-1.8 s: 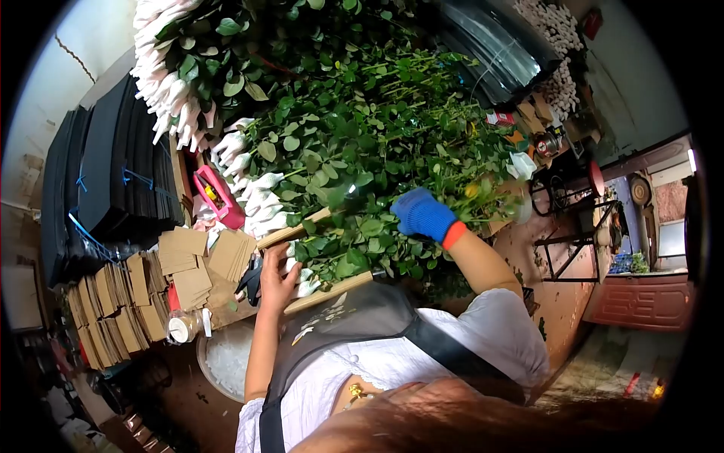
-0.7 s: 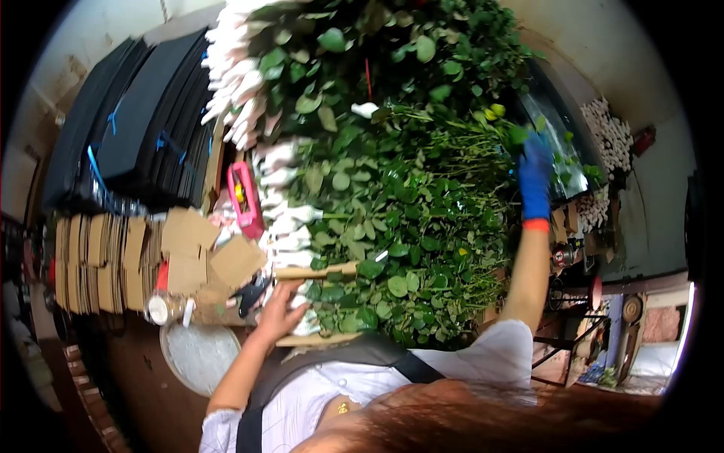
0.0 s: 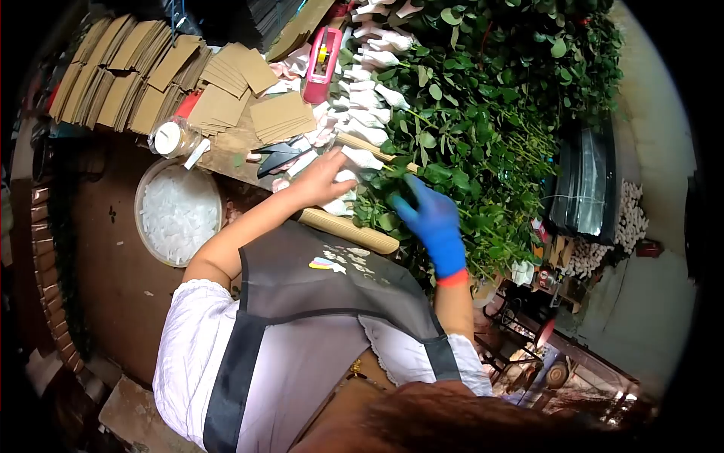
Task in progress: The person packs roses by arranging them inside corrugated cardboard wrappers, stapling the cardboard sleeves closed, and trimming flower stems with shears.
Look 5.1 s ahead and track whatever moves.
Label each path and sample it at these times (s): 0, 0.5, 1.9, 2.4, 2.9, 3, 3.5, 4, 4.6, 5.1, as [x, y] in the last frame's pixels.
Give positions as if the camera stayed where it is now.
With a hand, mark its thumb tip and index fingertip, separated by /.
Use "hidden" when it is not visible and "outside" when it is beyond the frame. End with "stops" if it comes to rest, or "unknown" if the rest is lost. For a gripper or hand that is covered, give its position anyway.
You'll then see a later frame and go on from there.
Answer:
long-stemmed rose: [413, 187] [381, 167] stops
bunch of white bud sleeves: hidden [357, 159] [288, 140] [284, 156] [302, 162] [270, 180] [302, 208] [297, 159] hidden hidden
left hand: [354, 184]/[353, 163] [353, 155]/[342, 160] [295, 140]/[290, 141] [293, 144]/[293, 150] [296, 157]/[299, 165] [286, 166]/[284, 170] [321, 185]/[321, 189] [300, 191]/[283, 153] [343, 196]/[344, 158] [348, 187]/[347, 174]
right hand: [399, 199]/[409, 179] [380, 179]/[392, 173] [376, 180]/[389, 172] [377, 189]/[394, 173] [362, 201]/[371, 195] [365, 206]/[374, 199] [359, 216]/[363, 211] [354, 212]/[360, 215] [357, 206]/[362, 201] [360, 191]/[370, 183]

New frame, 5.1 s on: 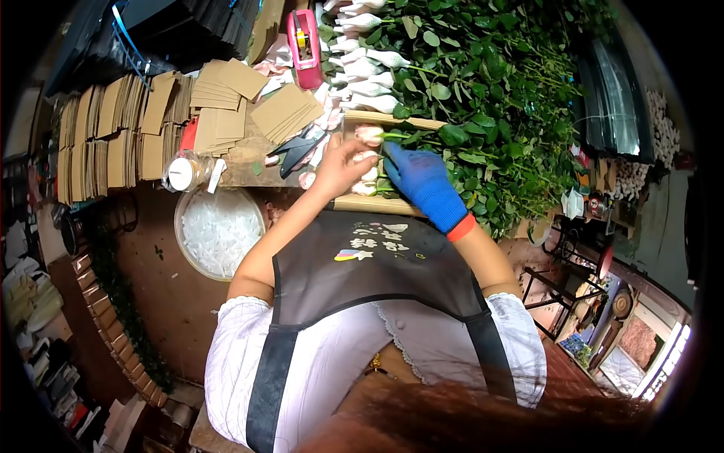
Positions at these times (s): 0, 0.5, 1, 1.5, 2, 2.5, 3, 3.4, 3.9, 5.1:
long-stemmed rose: [398, 137] [395, 133] [393, 134] [387, 135] [425, 146] [482, 154] [452, 146] [541, 259] [505, 23] hidden
left hand: [373, 163]/[367, 150] [372, 159]/[359, 133] [371, 152]/[360, 138] [372, 151]/[358, 136] [371, 148]/[360, 139] [368, 150]/[357, 140] [366, 149]/[358, 141] [365, 150]/[356, 142] [360, 151]/[352, 146] [368, 149]/[361, 144]
right hand: [386, 164]/[393, 153] [385, 150]/[388, 143] [393, 154]/[382, 133] [378, 150]/[373, 129] [477, 162]/[483, 140] [567, 203]/[569, 189] [472, 156]/[471, 141] [559, 257]/[565, 247] [506, 31]/[507, 28] [496, 41]/[495, 36]

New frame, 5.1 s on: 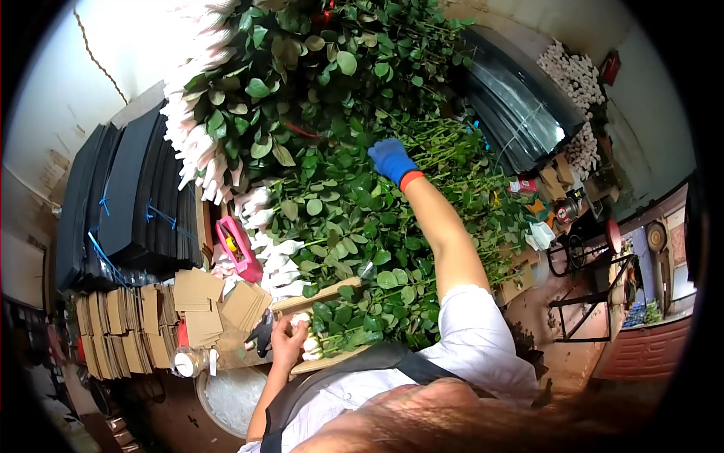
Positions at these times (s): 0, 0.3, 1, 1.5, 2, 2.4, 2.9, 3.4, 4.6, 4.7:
rose with white net sleeve: [353, 151] [354, 153] [351, 147] [338, 175] stops
long-stemmed pink rose: hidden hidden hidden [371, 172] [363, 182] [396, 222] [482, 329] [461, 339] [322, 319] [323, 316]
white mesh bud sleeve: hidden hidden hidden [270, 187] [283, 213] [282, 295] [423, 437] [435, 439] [388, 446] [388, 446]
right hand: [376, 159]/[374, 155] [376, 159]/[375, 159] [427, 135]/[416, 123] [443, 193]/[437, 180] [410, 184]/[402, 173] [468, 206]/[460, 189] [448, 309]/[439, 296] [446, 301]/[442, 286] [317, 322]/[297, 313] [315, 321]/[296, 311]

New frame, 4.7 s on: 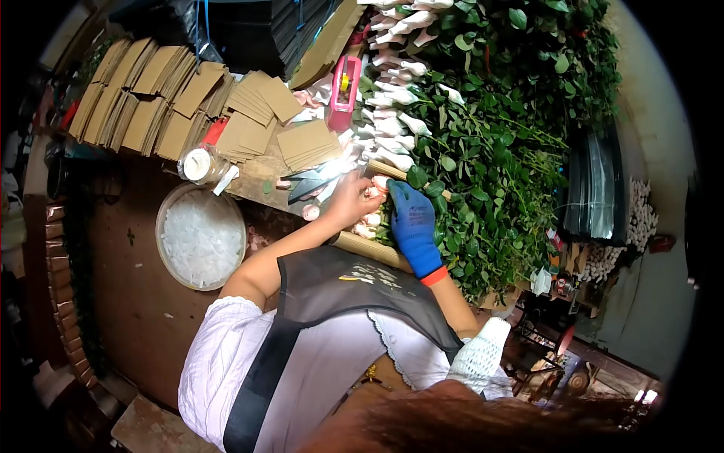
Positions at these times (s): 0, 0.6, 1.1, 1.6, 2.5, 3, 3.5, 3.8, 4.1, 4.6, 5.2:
small cardboard divider: [308, 143] [308, 143] [313, 139] [397, 194] [387, 210] [392, 198] hidden hidden hidden hidden hidden
long-stemmed pink rose: [428, 204] [415, 196] [414, 192] hidden hidden hidden hidden hidden hidden hidden hidden
left hand: [380, 202]/[369, 187] [376, 201]/[368, 183] [303, 151]/[297, 124] [381, 215]/[367, 181] [366, 237]/[394, 183] [376, 211]/[391, 185] [369, 231]/[383, 220] [374, 232]/[390, 217] [375, 230]/[390, 216] [376, 229]/[392, 217] [370, 219]/[372, 214]
right hand: [397, 203]/[390, 182] [397, 201]/[396, 179] [401, 220]/[405, 200] [406, 209]/[403, 205] [397, 234]/[404, 247] [395, 249]/[407, 219] [395, 204]/[403, 201] [402, 187]/[413, 172] [406, 198]/[420, 181] [403, 188]/[407, 158] [392, 219]/[389, 204]

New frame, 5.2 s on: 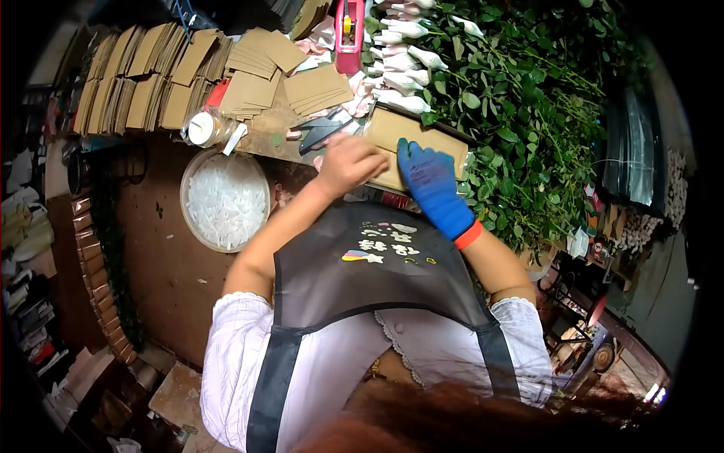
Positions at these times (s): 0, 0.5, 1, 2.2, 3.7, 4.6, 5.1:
corrugated cardboard wrapper: [414, 154] [405, 151] [402, 152] [395, 151] [417, 158] [412, 161] [410, 158]
black stapler: [320, 131] [330, 123] [347, 142] hidden [499, 187] [474, 201] [353, 151]
left hand: [382, 163]/[383, 156] [325, 151]/[318, 131] [327, 162]/[335, 143] [323, 137]/[326, 131] [422, 182]/[450, 141] [423, 182]/[447, 152] [361, 142]/[349, 121]
right hand: [410, 163]/[406, 146] [413, 171]/[407, 141] [413, 169]/[407, 141] [418, 169]/[406, 140] [475, 197]/[477, 180] [457, 219]/[475, 208] [456, 185]/[466, 183]

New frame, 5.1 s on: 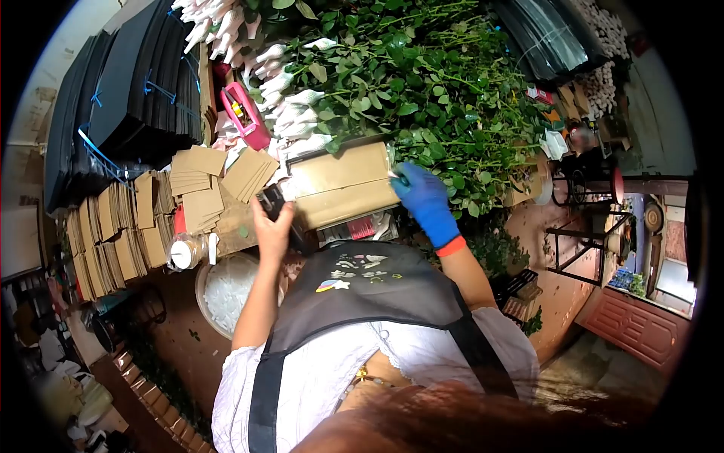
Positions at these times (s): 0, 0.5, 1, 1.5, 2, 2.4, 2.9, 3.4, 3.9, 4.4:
black stapler: [279, 215] [272, 211] [266, 208] stops
left hand: [289, 202]/[273, 190] [259, 152]/[247, 144] [246, 129]/[248, 134] [312, 176]/[305, 184] [256, 146]/[251, 154] [242, 147]/[252, 155] [253, 140]/[259, 149] [316, 141]/[318, 133] [388, 120]/[399, 107] [373, 153]/[378, 135]
right hand: [392, 181]/[401, 173] [416, 189]/[419, 174] [409, 200]/[411, 176] [389, 192]/[387, 167] [376, 191]/[370, 170] [284, 186]/[278, 182] [274, 203]/[288, 207] [384, 219]/[374, 229] [398, 216]/[390, 218] [403, 225]/[399, 218]

